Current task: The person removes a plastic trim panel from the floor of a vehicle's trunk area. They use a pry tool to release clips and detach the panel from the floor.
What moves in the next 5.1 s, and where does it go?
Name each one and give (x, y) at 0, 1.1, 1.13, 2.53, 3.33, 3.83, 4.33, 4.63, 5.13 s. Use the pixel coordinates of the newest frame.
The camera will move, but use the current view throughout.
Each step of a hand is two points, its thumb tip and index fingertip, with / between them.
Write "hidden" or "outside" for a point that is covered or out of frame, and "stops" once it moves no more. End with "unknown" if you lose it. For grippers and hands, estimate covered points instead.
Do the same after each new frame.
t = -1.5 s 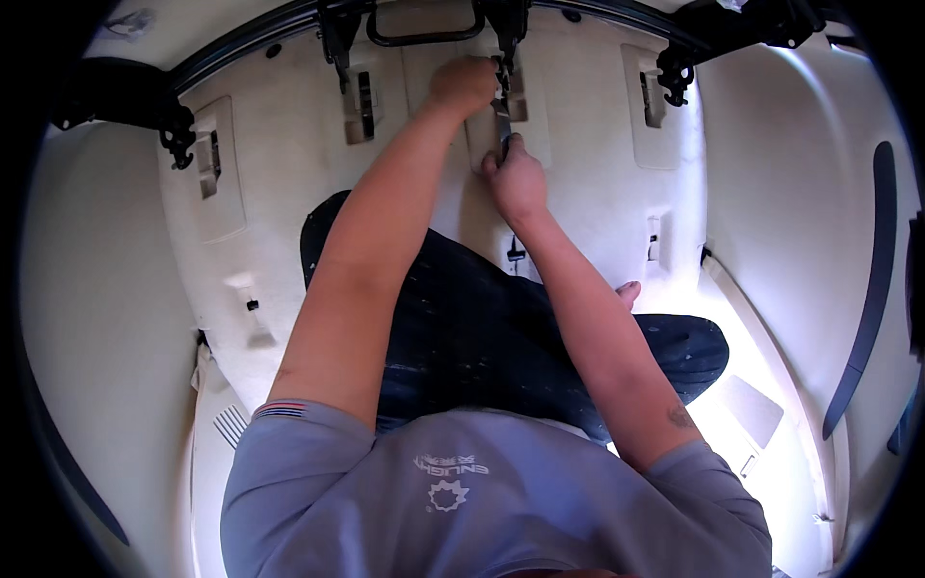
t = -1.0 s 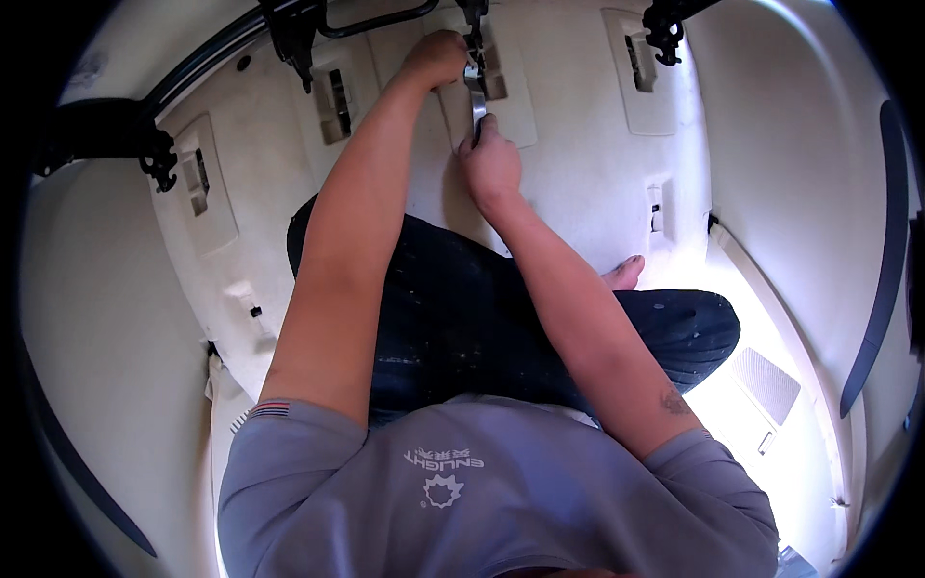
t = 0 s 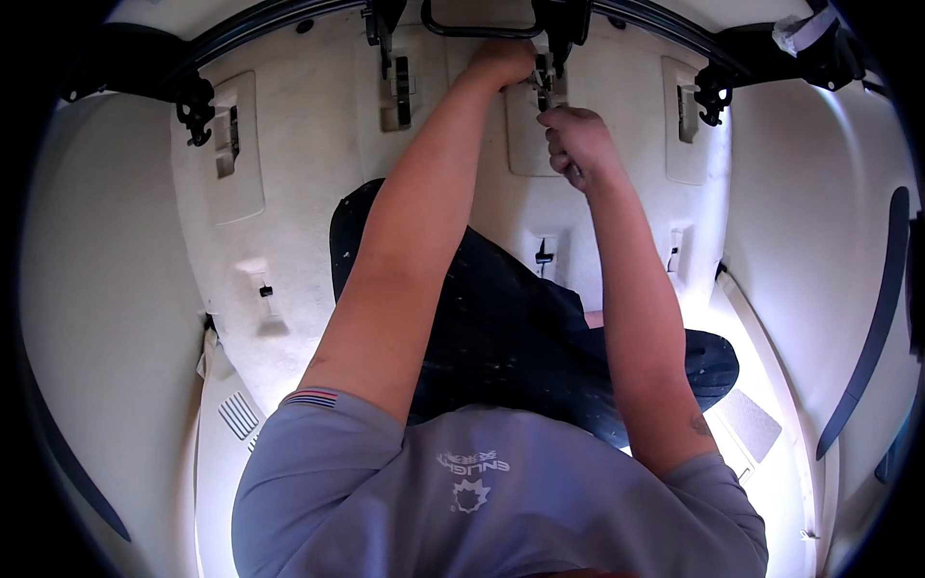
metal pry tool: (551, 121) (548, 128) (549, 127) (607, 219) (579, 220) (631, 202) (700, 164) (708, 151) (705, 133)
bunch of small beige plastic clips: hidden hidden hidden hidden hidden (534, 139) (607, 224) (595, 206) (593, 204)
left hand: (522, 59)/(533, 55) (527, 63)/(526, 63) (527, 63)/(526, 63) (529, 85)/(519, 74) (527, 73)/(511, 72) (533, 134)/(522, 131) (621, 209)/(626, 213) (611, 219)/(601, 218) (606, 216)/(596, 213)
right hand: (544, 116)/(551, 122) (544, 120)/(553, 126) (544, 120)/(553, 125) (603, 242)/(602, 236) (579, 245)/(583, 235) (629, 219)/(634, 199) (699, 168)/(690, 162) (708, 152)/(701, 156) (707, 141)/(712, 147)

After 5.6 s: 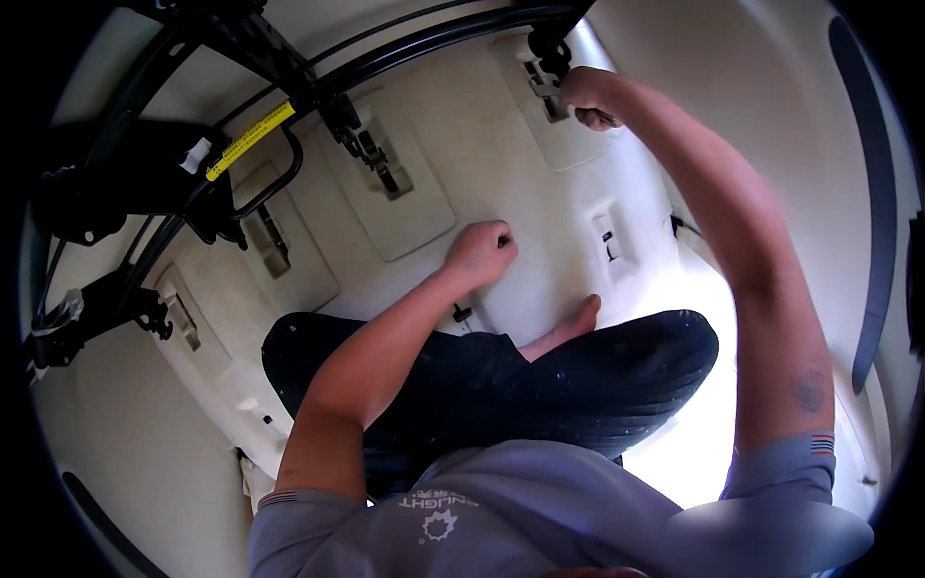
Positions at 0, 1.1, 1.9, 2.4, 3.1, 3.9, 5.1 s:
metal pry tool: (558, 92) (584, 94) (575, 87) (596, 115) (586, 122) (592, 101) (585, 126)
right hand: (576, 101)/(574, 99) (596, 104)/(602, 104) (602, 100)/(596, 101) (609, 122)/(597, 120) (606, 136)/(591, 127) (617, 110)/(609, 106) (597, 141)/(584, 127)

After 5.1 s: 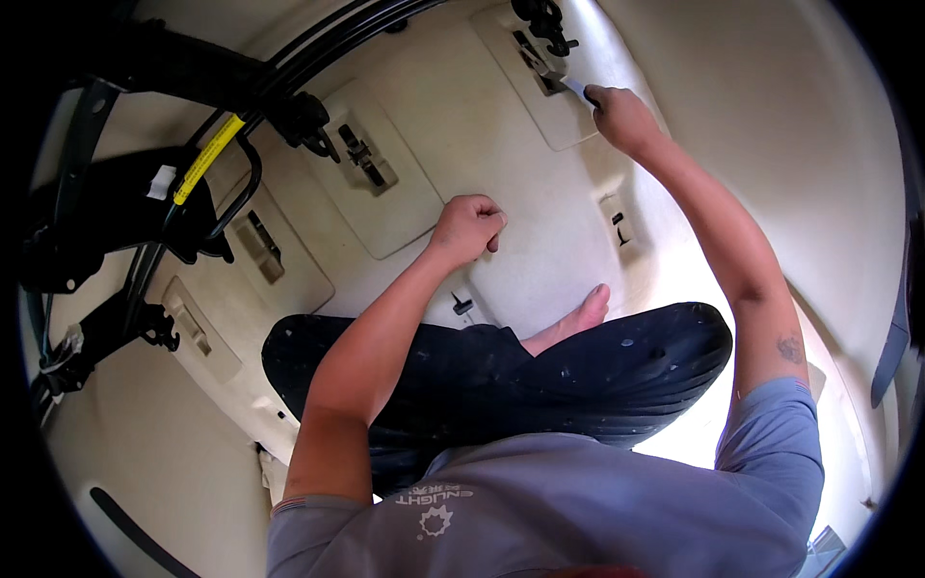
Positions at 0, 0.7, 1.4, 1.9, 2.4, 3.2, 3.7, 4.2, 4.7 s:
metal pry tool: (585, 94) (566, 96) (577, 101) (599, 81) (574, 45) (488, 243) (473, 283) (612, 96) (613, 68)
left hand: (503, 218)/(500, 227) (522, 67)/(515, 53) (522, 62)/(500, 56) (456, 181)/(467, 194) (466, 191)/(473, 197) (510, 202)/(503, 221) (515, 262)/(511, 269) (468, 168)/(467, 172) (469, 173)/(467, 174)
right hand: (600, 110)/(585, 95) (582, 116)/(573, 108) (601, 123)/(586, 116) (610, 96)/(614, 93) (589, 60)/(597, 64) (492, 246)/(507, 248) (521, 266)/(482, 225) (632, 113)/(634, 94) (631, 82)/(638, 77)

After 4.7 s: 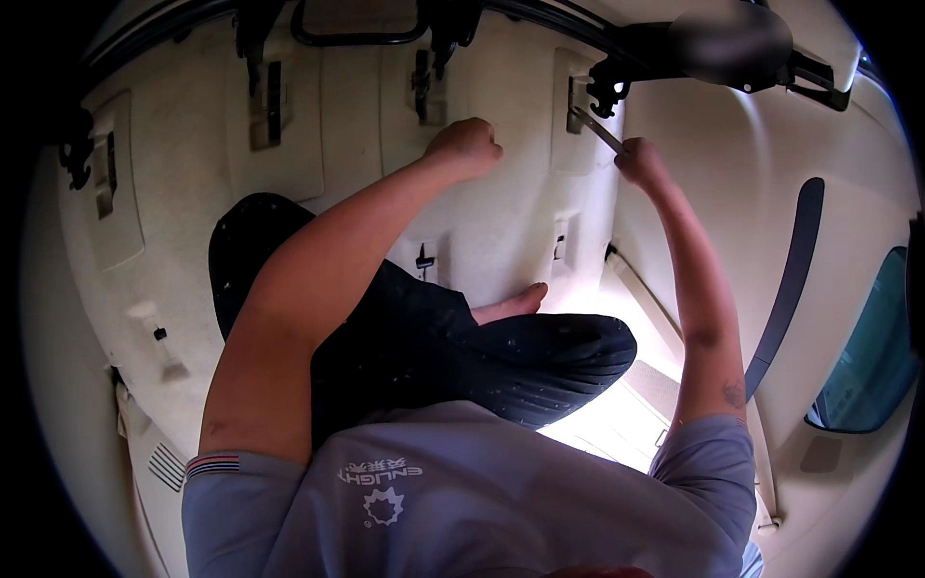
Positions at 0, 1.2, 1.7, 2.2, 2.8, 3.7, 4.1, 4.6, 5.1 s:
metal pry tool: (611, 140) (605, 120) (610, 119) (614, 127) (618, 133) (604, 151) (598, 158) (579, 147) (579, 152)
left hand: (492, 154)/(483, 153) (491, 155)/(482, 156) (492, 156)/(485, 157) (493, 158)/(485, 159) (491, 178)/(477, 178) (480, 185)/(466, 182) (485, 171)/(473, 171) (485, 183)/(472, 179) (483, 187)/(476, 188)
right hand: (619, 155)/(623, 154) (619, 126)/(619, 126) (623, 125)/(622, 124) (624, 128)/(626, 128) (632, 134)/(628, 138) (588, 109)/(586, 110) (602, 177)/(599, 174) (583, 171)/(580, 164) (583, 184)/(581, 166)

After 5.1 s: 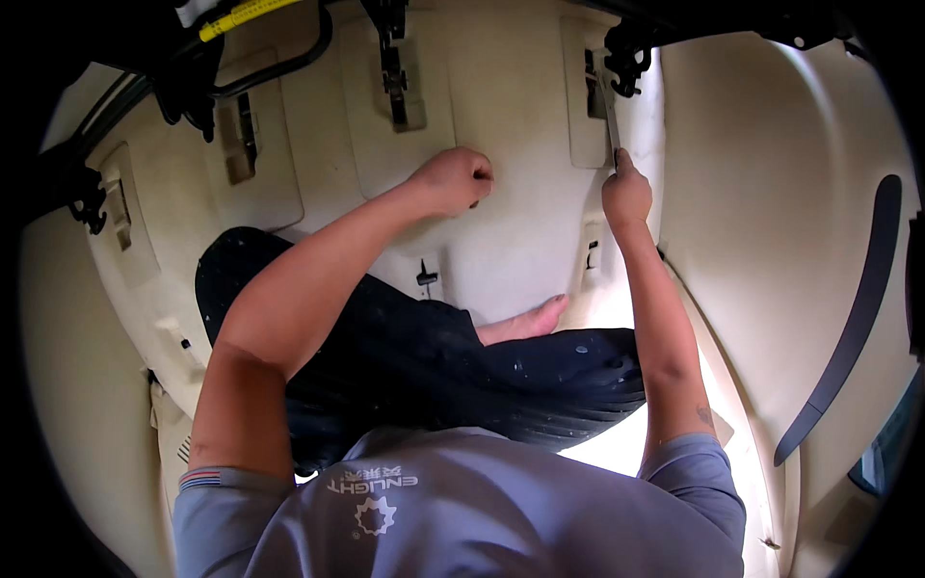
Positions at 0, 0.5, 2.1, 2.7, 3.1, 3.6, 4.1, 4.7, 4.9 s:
metal pry tool: (614, 136) (623, 178) (626, 173) (633, 166) (632, 164) (641, 169) (635, 182) stops
beige plastic trim panel: (591, 95) (591, 95) (616, 76) (584, 235) (571, 274) (301, 383) (171, 325) (170, 332) (170, 332)
bunch of small beige plastic clips: hidden (527, 138) (495, 222) (495, 222) (495, 222) (495, 222) (490, 214) (485, 221) (480, 210)
left hand: (487, 187)/(481, 189) (523, 146)/(519, 133) (619, 124)/(624, 108) (546, 291)/(569, 263) (540, 318)/(561, 288) (279, 459)/(271, 448) (215, 342)/(203, 328) (396, 156)/(407, 120) (397, 159)/(410, 119)
right hand: (621, 174)/(618, 152) (636, 216)/(633, 209) (628, 211)/(619, 204) (634, 211)/(626, 202) (630, 208)/(625, 201) (601, 203)/(611, 183) (485, 205)/(504, 183) (485, 223)/(491, 216) (480, 214)/(487, 209)

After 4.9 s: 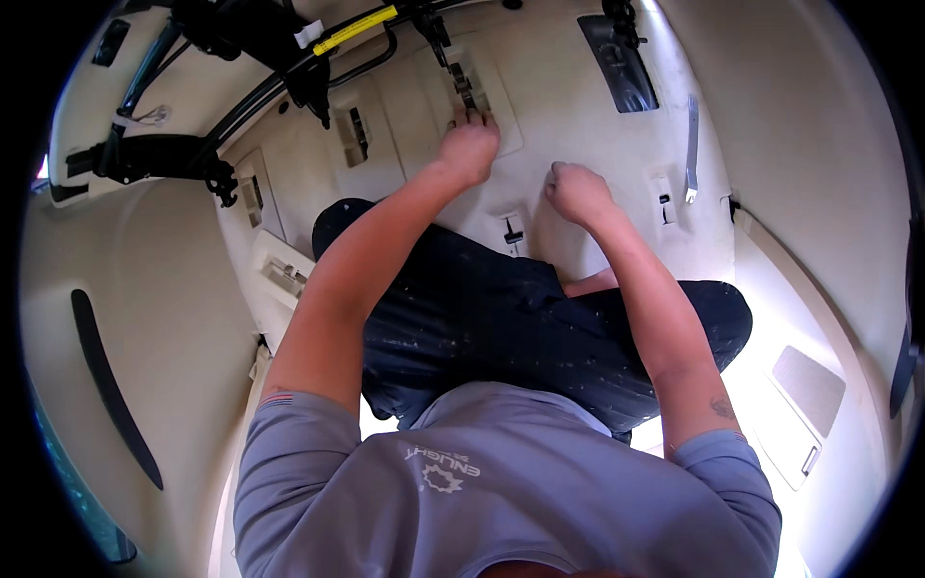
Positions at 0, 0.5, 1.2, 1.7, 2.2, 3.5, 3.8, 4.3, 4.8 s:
beige plastic trim panel: (471, 95) (452, 79) (601, 76) (650, 77) (629, 72) (631, 73) (636, 75) (623, 67) (625, 67)
bunch of small beige plastic clips: (552, 179) (569, 197) stops
left hand: (479, 147)/(483, 115) (455, 132)/(450, 96) (551, 171)/(545, 132) (544, 176)/(540, 148) (574, 125)/(572, 91) (617, 77)/(600, 44) (612, 81)/(597, 47) (605, 97)/(593, 72) (314, 308)/(299, 315)
right hand: (554, 183)/(560, 181) (545, 159)/(556, 150) (651, 113)/(639, 103) (682, 122)/(675, 112) (666, 106)/(662, 103) (638, 52)/(643, 56) (640, 55)/(645, 56) (628, 68)/(633, 68) (619, 139)/(628, 123)

